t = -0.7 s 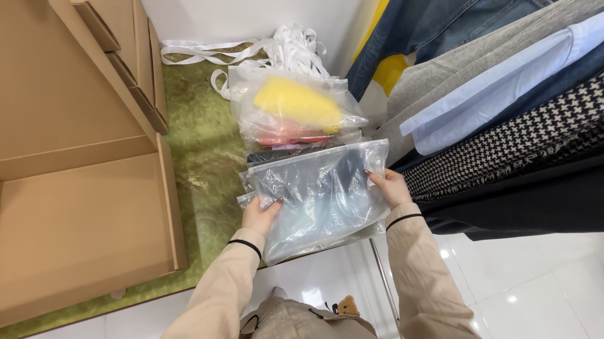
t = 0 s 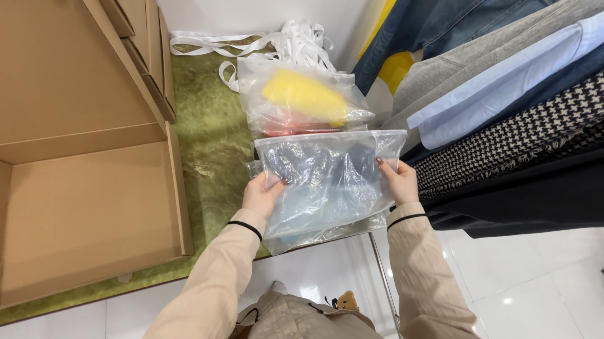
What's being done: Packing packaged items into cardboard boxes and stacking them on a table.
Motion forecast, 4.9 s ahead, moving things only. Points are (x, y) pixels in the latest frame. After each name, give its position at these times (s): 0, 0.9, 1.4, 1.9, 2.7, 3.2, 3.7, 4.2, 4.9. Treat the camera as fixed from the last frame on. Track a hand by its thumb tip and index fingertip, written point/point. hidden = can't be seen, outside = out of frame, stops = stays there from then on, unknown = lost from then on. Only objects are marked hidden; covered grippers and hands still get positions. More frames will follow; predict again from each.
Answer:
clear plastic bag with dark item: (330, 181) (329, 171) (292, 161) (131, 187) (133, 211) (133, 211) (133, 211) (133, 211) hidden
brown cardboard mailer box: (87, 174) (87, 174) (87, 174) (87, 174) (87, 174) (100, 152) (101, 167) (61, 221) (98, 221)
left hand: (286, 184)/(280, 184) (286, 170)/(282, 173) (222, 174)/(218, 176) (0, 210)/outside outside outside outside outside outside
right hand: (378, 162)/(380, 164) (377, 153)/(379, 149) (339, 142)/(341, 136) (153, 160)/(152, 158) (89, 137)/(118, 106) (121, 59)/(135, 71) (123, 117)/(146, 117) (82, 268)/(78, 213) (141, 300)/(172, 244)

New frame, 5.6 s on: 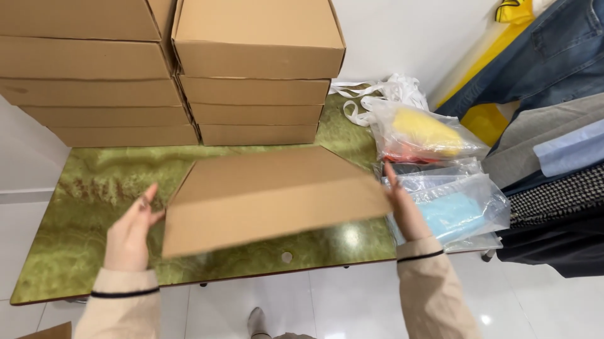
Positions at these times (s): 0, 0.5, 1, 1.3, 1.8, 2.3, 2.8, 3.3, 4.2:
brown cardboard mailer box: (272, 200) (272, 174) (272, 162) (269, 158) (268, 154) (268, 152) (270, 154) (266, 149) (269, 154)
left hand: (144, 203)/(153, 184) (140, 144)/(167, 141) (162, 112)/(168, 140) (159, 104)/(158, 151) (157, 94)/(167, 116) (160, 93)/(170, 116) (172, 100)/(165, 127) (196, 121)/(188, 102) (206, 120)/(194, 103)
right hand: (374, 195)/(381, 170) (383, 159)/(387, 132) (383, 132)/(379, 135) (381, 128)/(387, 142) (382, 124)/(389, 141) (383, 123)/(389, 141) (385, 129)/(378, 134) (325, 127)/(328, 109) (334, 123)/(351, 107)

